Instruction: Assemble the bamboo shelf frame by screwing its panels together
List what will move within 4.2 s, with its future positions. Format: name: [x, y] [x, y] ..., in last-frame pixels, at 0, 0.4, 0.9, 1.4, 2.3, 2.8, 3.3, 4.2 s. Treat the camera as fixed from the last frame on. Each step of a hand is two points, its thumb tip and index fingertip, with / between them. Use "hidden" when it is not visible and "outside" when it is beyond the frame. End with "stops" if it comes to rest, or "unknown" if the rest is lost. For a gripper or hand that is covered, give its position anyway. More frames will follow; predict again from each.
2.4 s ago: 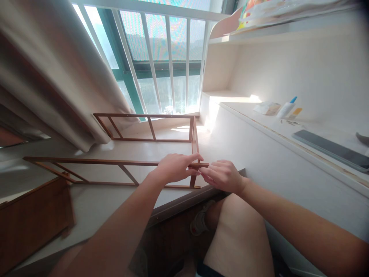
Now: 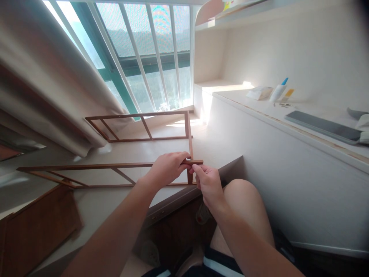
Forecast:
small metal hex key: hidden hidden hidden hidden hidden [206, 181] [205, 176] [197, 167]
left hand: [189, 165]/[189, 162] [189, 163]/[191, 160] [189, 163]/[191, 159] [195, 168]/[200, 155] [193, 163]/[200, 152] [193, 161]/[199, 151] stops
right hand: [194, 164]/[192, 173] [195, 167]/[197, 173] [196, 163]/[195, 172] [197, 162]/[194, 164] [203, 172]/[200, 172] [210, 183]/[207, 180] [203, 173]/[197, 170] [200, 169]/[194, 171]

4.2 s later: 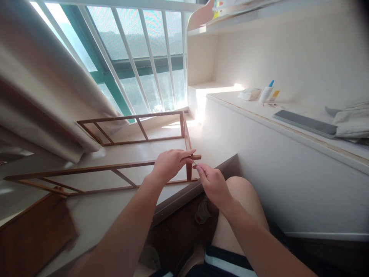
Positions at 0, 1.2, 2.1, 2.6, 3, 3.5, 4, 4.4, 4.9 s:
right hand: [198, 168]/[193, 171] [195, 168]/[198, 169] [199, 169]/[196, 175] [198, 172]/[193, 180] [197, 175]/[196, 178] [197, 173]/[194, 183] [195, 175]/[199, 184] [193, 173]/[194, 180] [200, 170]/[197, 181]

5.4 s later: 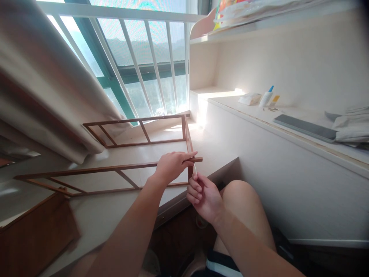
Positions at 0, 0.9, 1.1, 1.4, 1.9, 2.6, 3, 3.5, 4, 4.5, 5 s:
right hand: [197, 174]/[196, 180] [195, 172]/[195, 184] [195, 172]/[195, 179] [197, 172]/[195, 182] [199, 173]/[196, 185] [195, 177]/[201, 187] [193, 175]/[198, 185] [198, 172]/[194, 182] [195, 176]/[196, 186] [199, 172]/[194, 183] [204, 172]/[198, 183]

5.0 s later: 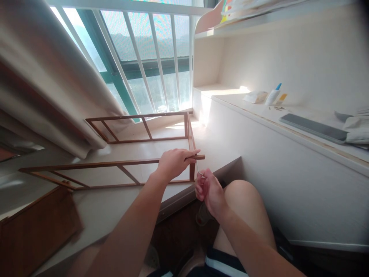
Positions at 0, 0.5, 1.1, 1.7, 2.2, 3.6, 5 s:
right hand: [206, 170]/[200, 181] [197, 173]/[207, 182] stops

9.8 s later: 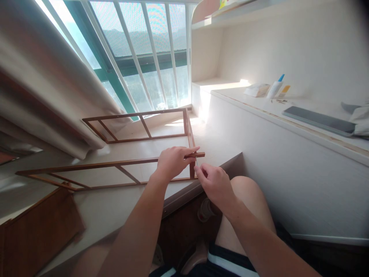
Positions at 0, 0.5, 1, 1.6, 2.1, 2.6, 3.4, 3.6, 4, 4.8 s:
right hand: [197, 167]/[204, 180] [196, 166]/[196, 179] [197, 167]/[194, 177] [197, 168]/[198, 174] [197, 168]/[199, 176] [194, 172]/[202, 180] [197, 168]/[203, 180] [199, 167]/[199, 181] [199, 169]/[200, 178] [203, 168]/[198, 182]

